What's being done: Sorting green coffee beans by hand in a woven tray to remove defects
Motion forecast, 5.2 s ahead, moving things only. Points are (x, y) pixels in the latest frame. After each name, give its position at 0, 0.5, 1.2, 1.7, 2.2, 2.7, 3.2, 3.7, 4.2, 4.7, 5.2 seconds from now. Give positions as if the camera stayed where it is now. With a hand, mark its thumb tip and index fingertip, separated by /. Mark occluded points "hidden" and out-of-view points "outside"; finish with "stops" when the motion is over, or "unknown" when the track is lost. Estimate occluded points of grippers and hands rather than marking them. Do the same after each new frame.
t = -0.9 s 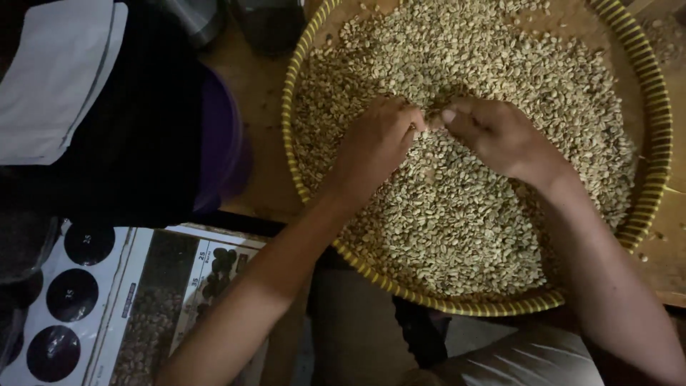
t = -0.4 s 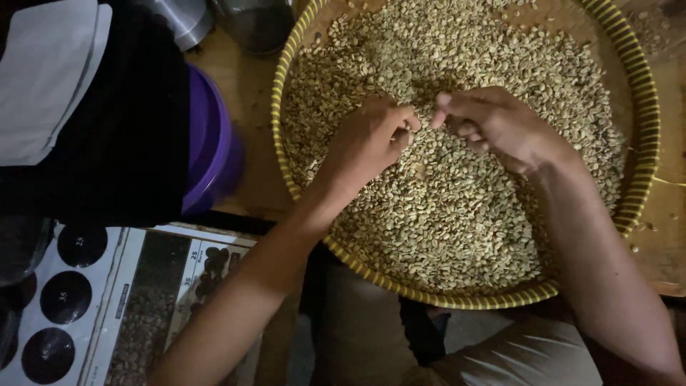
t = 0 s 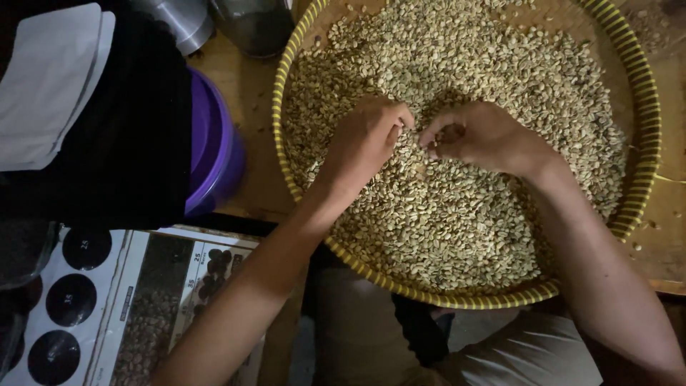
left hand: (392, 131)/(406, 129) (383, 112)/(395, 111) (384, 109)/(391, 110) (387, 110)/(392, 110) (433, 159)/(425, 134) (412, 135)/(422, 130) (420, 151)/(426, 148) (412, 132)/(428, 125) (406, 117)/(416, 118) (390, 108)/(397, 101) (386, 107)/(395, 101)
right hand: (428, 152)/(423, 147) (406, 167)/(394, 155) (388, 186)/(377, 175) (385, 188)/(375, 179) (479, 72)/(499, 95) (491, 59)/(511, 91) (467, 71)/(488, 105) (480, 66)/(498, 100) (461, 90)/(445, 110) (416, 132)/(409, 124) (405, 149)/(396, 143)

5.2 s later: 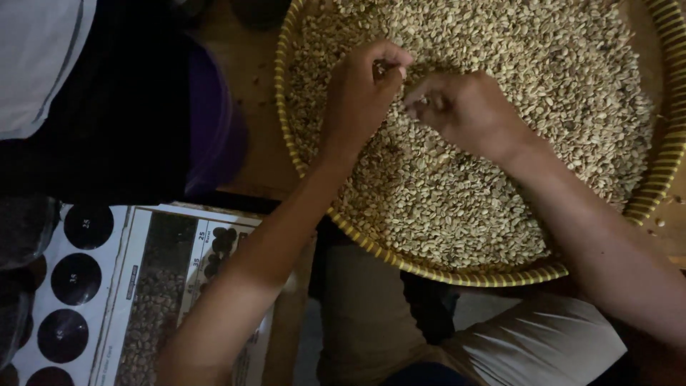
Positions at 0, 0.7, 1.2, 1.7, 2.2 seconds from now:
small handful of defective coffee beans: hidden hidden hidden (562, 37) (620, 9)
left hand: (396, 69)/(406, 62) (394, 71)/(412, 66) (410, 84)/(417, 75) (421, 91)/(426, 90) (425, 98)/(434, 88)
right hand: (416, 116)/(406, 109) (424, 117)/(411, 116) (456, 90)/(473, 111) outside outside

